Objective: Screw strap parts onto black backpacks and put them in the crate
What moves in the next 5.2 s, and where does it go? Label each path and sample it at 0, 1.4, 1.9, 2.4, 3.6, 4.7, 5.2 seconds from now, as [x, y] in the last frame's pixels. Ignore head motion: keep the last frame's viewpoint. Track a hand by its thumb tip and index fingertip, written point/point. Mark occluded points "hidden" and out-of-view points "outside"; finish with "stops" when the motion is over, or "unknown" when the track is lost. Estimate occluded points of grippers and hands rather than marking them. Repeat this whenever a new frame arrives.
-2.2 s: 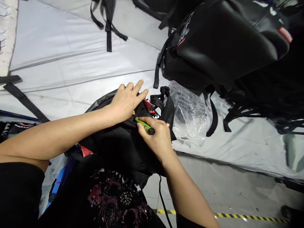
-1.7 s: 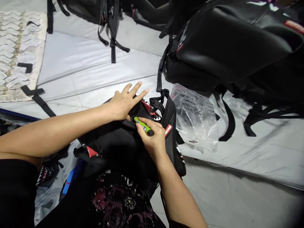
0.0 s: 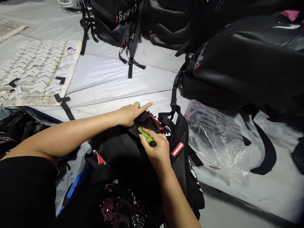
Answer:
black backpack with shark print: [142, 158] [136, 155] [142, 154] [135, 152] [141, 157] [141, 169] [137, 159]
green screwdriver: [147, 137] [141, 131] [145, 134] [140, 132] hidden [178, 180] [147, 134]
small dark red tool: [215, 167] [215, 167] [215, 167] [215, 167] hidden [153, 155] [137, 129]
left hand: [131, 120]/[153, 102] [133, 117]/[150, 104] [135, 118]/[148, 103] [136, 117]/[147, 103] [139, 119]/[148, 103] [153, 156]/[148, 147] [130, 135]/[132, 128]
right hand: [141, 134]/[140, 129] [136, 131]/[135, 125] [138, 130]/[137, 125] [136, 129]/[136, 126] unknown

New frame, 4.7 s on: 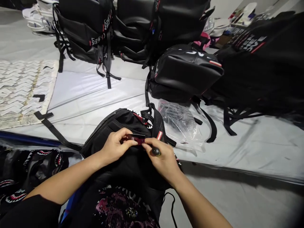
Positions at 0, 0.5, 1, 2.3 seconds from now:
black backpack with shark print: [131, 152] [127, 150] [124, 149] [118, 148]
green screwdriver: [155, 151] [131, 129] [125, 129] [118, 117]
small dark red tool: [136, 138] [123, 127] [119, 127] hidden
left hand: [137, 139]/[133, 136] [118, 133]/[119, 126] [117, 132]/[108, 114] [114, 132]/[108, 115]
right hand: [146, 143]/[143, 143] [134, 129]/[129, 130] [128, 125]/[125, 127] [112, 120]/[113, 121]

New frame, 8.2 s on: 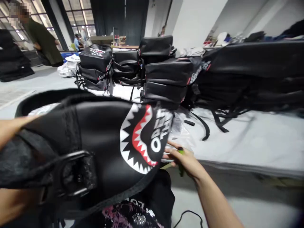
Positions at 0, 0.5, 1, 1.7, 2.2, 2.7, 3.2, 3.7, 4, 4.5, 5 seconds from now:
black backpack with shark print: [90, 149] [121, 142] [128, 141] [124, 143] [126, 140] [127, 140] [126, 139] [127, 138] [126, 136] [123, 133] [122, 133]
green screwdriver: [181, 160] [159, 130] [127, 134] [146, 145] [147, 144] [147, 144] [147, 144] [147, 145] [150, 144] [156, 132] [149, 131]
right hand: [165, 148]/[162, 143] [150, 121]/[151, 121] [122, 132]/[122, 122] [144, 143]/[143, 138] [145, 143]/[144, 138] [145, 143]/[143, 137] [145, 144]/[144, 137] [146, 145]/[144, 138] [149, 142]/[147, 137] [149, 127]/[149, 131] [144, 128]/[144, 131]

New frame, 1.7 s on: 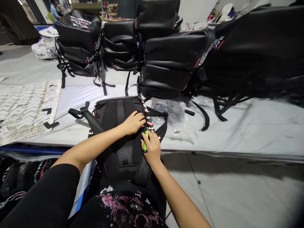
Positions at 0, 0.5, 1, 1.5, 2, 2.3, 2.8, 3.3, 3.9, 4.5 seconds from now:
black backpack with shark print: [121, 141] [123, 138] [124, 137] [123, 137] [124, 134] [123, 133] [119, 129] [118, 129] [118, 129] [118, 136]
green screwdriver: [145, 141] [147, 140] [147, 141] [147, 141] [147, 141] [150, 141] [158, 128] [149, 126] stops
left hand: [143, 124]/[143, 122] [127, 99]/[128, 96] [129, 98]/[129, 101] [146, 120]/[142, 118] [144, 116]/[136, 114] [142, 122]/[137, 114] [141, 129]/[137, 127] stops
right hand: [143, 139]/[142, 134] [145, 139]/[143, 133] [145, 139]/[143, 133] [145, 140]/[143, 133] [146, 141]/[143, 134] [149, 139]/[146, 133] [149, 122]/[149, 125] [143, 123]/[143, 125] stops

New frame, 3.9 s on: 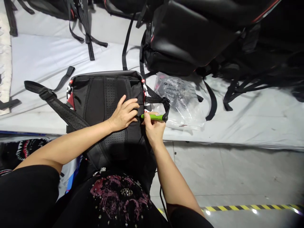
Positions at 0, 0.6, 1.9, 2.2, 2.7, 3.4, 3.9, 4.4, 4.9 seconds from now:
black backpack with shark print: [109, 119] [109, 130] [126, 176] [124, 152] [123, 142] [120, 140] [122, 136] [121, 136] [118, 134]
green screwdriver: [154, 117] [153, 115] [143, 152] [137, 144] [139, 133] [137, 122] stops
left hand: [139, 119]/[135, 116] [138, 117]/[137, 114] [129, 127]/[131, 116] [123, 114]/[130, 89] [123, 117]/[137, 92] [125, 113]/[137, 92] [126, 112]/[137, 92] [126, 113]/[138, 91] [126, 107]/[136, 92]
right hand: [146, 112]/[144, 115] [146, 112]/[143, 116] [138, 146]/[132, 138] [131, 138]/[127, 134] [131, 133]/[131, 123] [131, 124]/[128, 118] [132, 121]/[126, 118] stops

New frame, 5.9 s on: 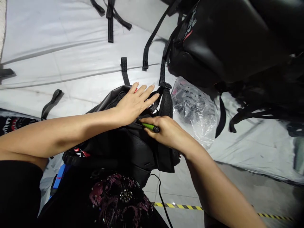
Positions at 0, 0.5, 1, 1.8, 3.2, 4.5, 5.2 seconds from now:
black backpack with shark print: [124, 138] [125, 139] [126, 146] [127, 161] [122, 153] [125, 149] [119, 146]
green screwdriver: [150, 127] [151, 127] [149, 129] [125, 130] [122, 88] [134, 100] [120, 119]
left hand: [141, 110]/[158, 94] [142, 110]/[158, 94] [127, 114]/[152, 86] [107, 114]/[130, 93] [105, 116]/[116, 82] [105, 108]/[118, 86] [103, 106]/[115, 86]
right hand: [147, 128]/[138, 121] [146, 129]/[140, 122] [143, 130]/[138, 123] [120, 132]/[116, 123] [114, 111]/[114, 85] [122, 110]/[125, 87] [114, 121]/[111, 114]

